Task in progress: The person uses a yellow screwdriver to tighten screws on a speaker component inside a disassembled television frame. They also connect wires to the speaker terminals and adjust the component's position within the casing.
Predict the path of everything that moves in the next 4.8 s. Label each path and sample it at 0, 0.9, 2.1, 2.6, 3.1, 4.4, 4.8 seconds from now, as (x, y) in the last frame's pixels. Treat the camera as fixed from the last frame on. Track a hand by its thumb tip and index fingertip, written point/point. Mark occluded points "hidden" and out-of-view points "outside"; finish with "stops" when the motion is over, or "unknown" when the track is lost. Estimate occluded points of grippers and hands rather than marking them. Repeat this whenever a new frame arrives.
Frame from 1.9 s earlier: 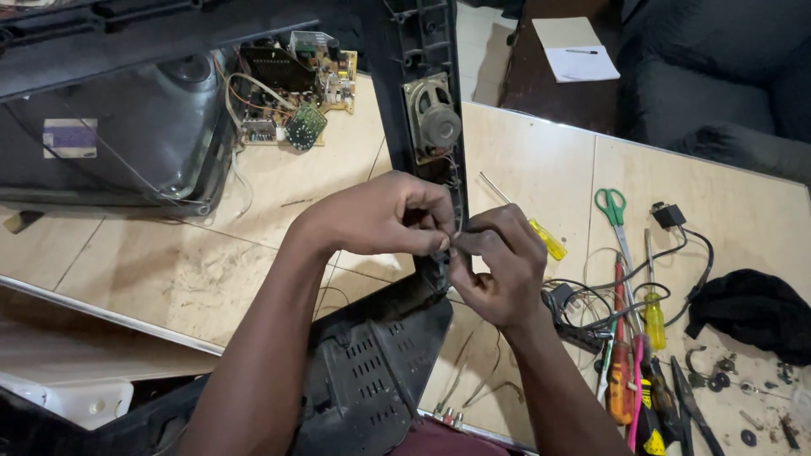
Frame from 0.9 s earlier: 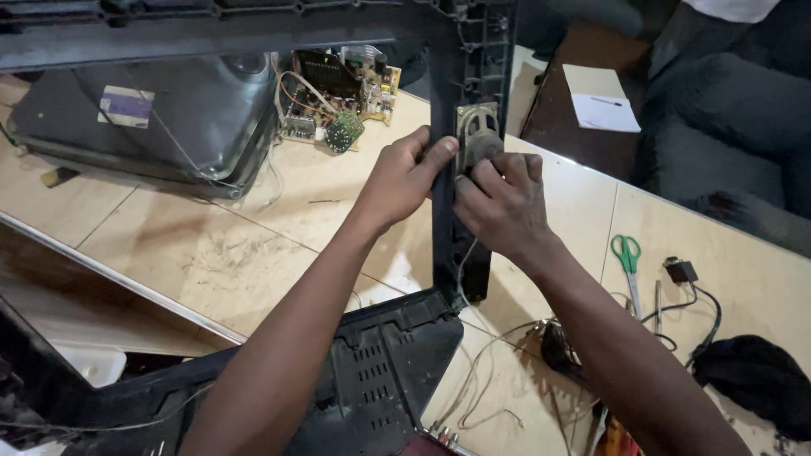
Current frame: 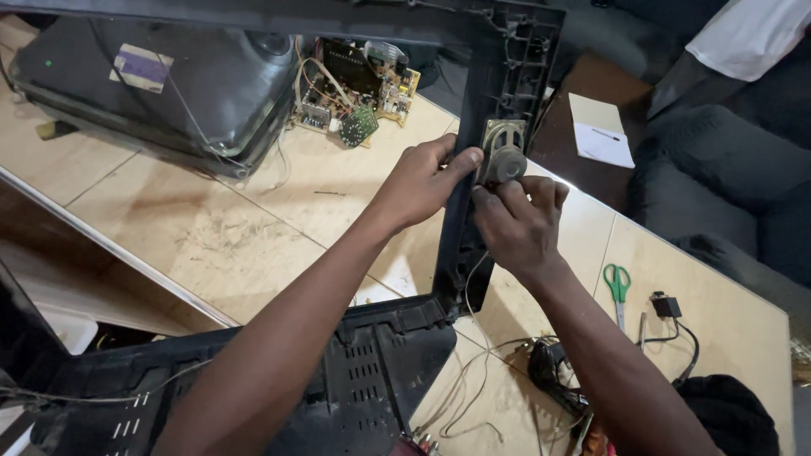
black plastic television frame with speaker: (471, 149) (485, 166) (481, 177) (483, 173) (469, 172) (474, 164) (475, 159)
long yellow-handled screwdriver: (623, 279) (623, 279) (644, 298) (635, 276) (627, 284) (565, 288) (591, 297)
left hand: (473, 152)/(466, 167) (482, 149)/(481, 161) (458, 201)/(470, 193) (459, 203)/(469, 194) (444, 198)/(459, 189) (456, 198)/(455, 199) (464, 181)/(460, 150)
right hand: (472, 184)/(478, 197) (529, 225)/(539, 222) (629, 327)/(655, 327) (560, 308)/(596, 304) (546, 317)/(566, 309) (483, 329)/(494, 280) (511, 324)/(516, 279)

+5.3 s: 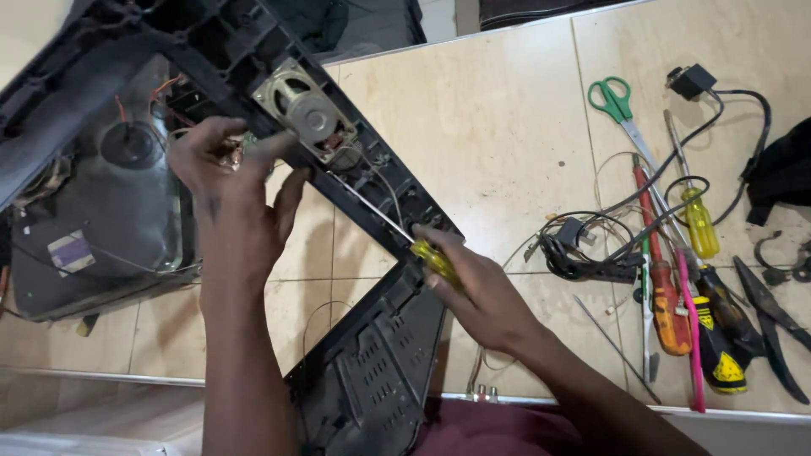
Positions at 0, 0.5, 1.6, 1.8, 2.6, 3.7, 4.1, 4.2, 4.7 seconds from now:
black plastic television frame with speaker: (284, 142) (276, 141) (260, 142) (247, 134) (246, 146) (246, 146) (264, 131) (267, 130) (271, 131)
long yellow-handled screwdriver: (419, 247) (408, 238) (475, 224) (475, 225) (448, 208) (436, 206) (346, 180) (303, 177) (289, 196)
left hand: (302, 172)/(289, 138) (327, 175)/(317, 166) (351, 175)/(338, 165) (344, 169)/(334, 173) (382, 197)/(367, 180) (328, 172)/(334, 174) (265, 139)/(267, 122) (271, 140)/(274, 134) (280, 149)/(282, 144)
right hand: (430, 277)/(418, 227) (413, 247)/(399, 226) (476, 238)/(469, 204) (478, 239)/(469, 207) (392, 219)/(401, 202) (381, 218)/(391, 208) (317, 182)/(324, 181) (311, 174)/(319, 178) (304, 177)/(303, 170)

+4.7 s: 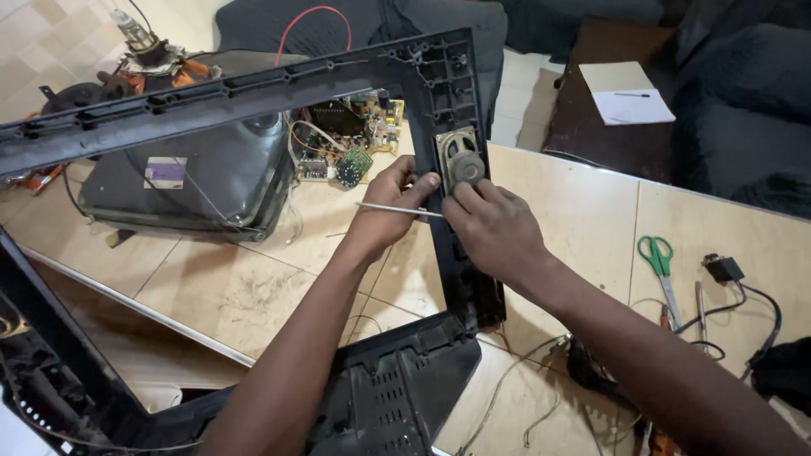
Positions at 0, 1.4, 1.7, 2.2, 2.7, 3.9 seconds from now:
black plastic television frame with speaker: (431, 165) (436, 173) (433, 172) (442, 177) stops
long yellow-handled screwdriver: (428, 214) (497, 235) (476, 218) (441, 225) (442, 232) (449, 241)
left hand: (432, 179)/(428, 176) (467, 231)/(472, 229) (427, 177)/(427, 162) (441, 192)/(443, 187) stops
right hand: (449, 206)/(450, 201) (480, 230)/(483, 225) (467, 213)/(472, 208) (455, 213)/(465, 211) (452, 216)/(464, 211) (459, 219)/(460, 209)

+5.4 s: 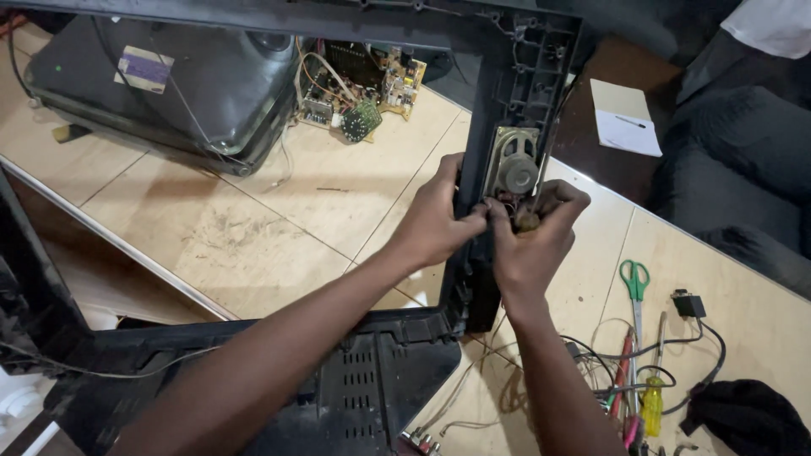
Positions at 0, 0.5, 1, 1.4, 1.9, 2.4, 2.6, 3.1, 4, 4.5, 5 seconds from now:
black plastic television frame with speaker: (479, 165) (481, 165) (482, 165) (484, 162) (484, 157) (465, 153) (468, 151) (461, 149) (467, 150) (465, 150) (456, 148)
long yellow-handled screwdriver: (527, 215) (513, 223) (520, 230) (515, 235) (541, 254) (594, 330) (581, 308) (570, 277) (576, 275) (565, 277) (540, 257)
left hand: (483, 212)/(474, 167) (484, 196)/(490, 177) (494, 205)/(487, 194) (493, 207)/(489, 193) (488, 197)/(473, 150) (469, 187)/(461, 134) (471, 188)/(468, 135) (465, 188)/(456, 135) (473, 191)/(460, 137) (475, 205)/(455, 130) (467, 196)/(443, 130)
right hand: (496, 191)/(551, 190) (495, 196)/(539, 182) (500, 204)/(545, 190) (496, 206)/(535, 194) (531, 223)/(562, 204) (599, 373)/(611, 343) (585, 347)/(595, 310) (580, 313)/(585, 275) (582, 311)/(598, 275) (579, 306)/(582, 278) (542, 303)/(558, 270)

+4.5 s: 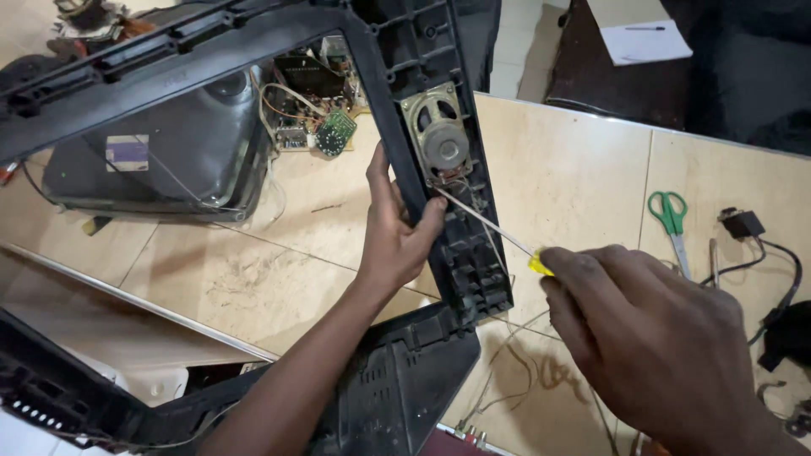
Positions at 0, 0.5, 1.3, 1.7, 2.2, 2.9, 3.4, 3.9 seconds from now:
black plastic television frame with speaker: (403, 155) (400, 152) (405, 144) (404, 141) (403, 142) stops
long yellow-handled screwdriver: (539, 261) (494, 251) (503, 243) (508, 239) (522, 225) (517, 226) (520, 223) (508, 241)
small metal screw: (436, 187) (422, 192) (427, 182) (420, 182) (421, 179) (414, 179) stops
left hand: (436, 205)/(389, 137) (430, 196)/(382, 138) (431, 195)/(385, 134) (432, 194)/(386, 131) (433, 191)/(382, 135) stops
right hand: (563, 289)/(557, 258) (510, 300)/(516, 260) (540, 293)/(546, 279) (551, 289)/(559, 262) (554, 253)/(608, 260) (561, 265)/(574, 236) (544, 253)/(571, 228) (518, 256)/(544, 252)

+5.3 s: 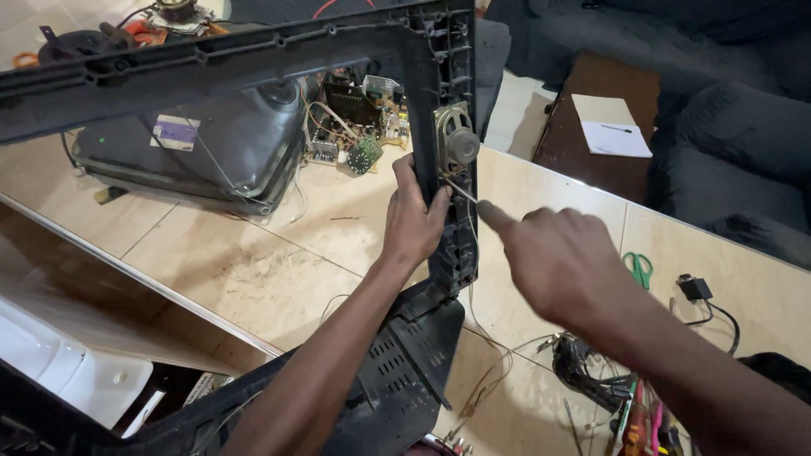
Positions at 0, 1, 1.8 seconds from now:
black plastic television frame with speaker: (426, 149) (431, 143) (493, 153)
long yellow-handled screwdriver: (469, 196) (596, 292) (585, 325)
left hand: (441, 194)/(419, 158) (462, 177)/(425, 161) (509, 162)/(489, 133)
right hand: (507, 237)/(488, 198) (600, 311)/(593, 296) (571, 347)/(584, 312)

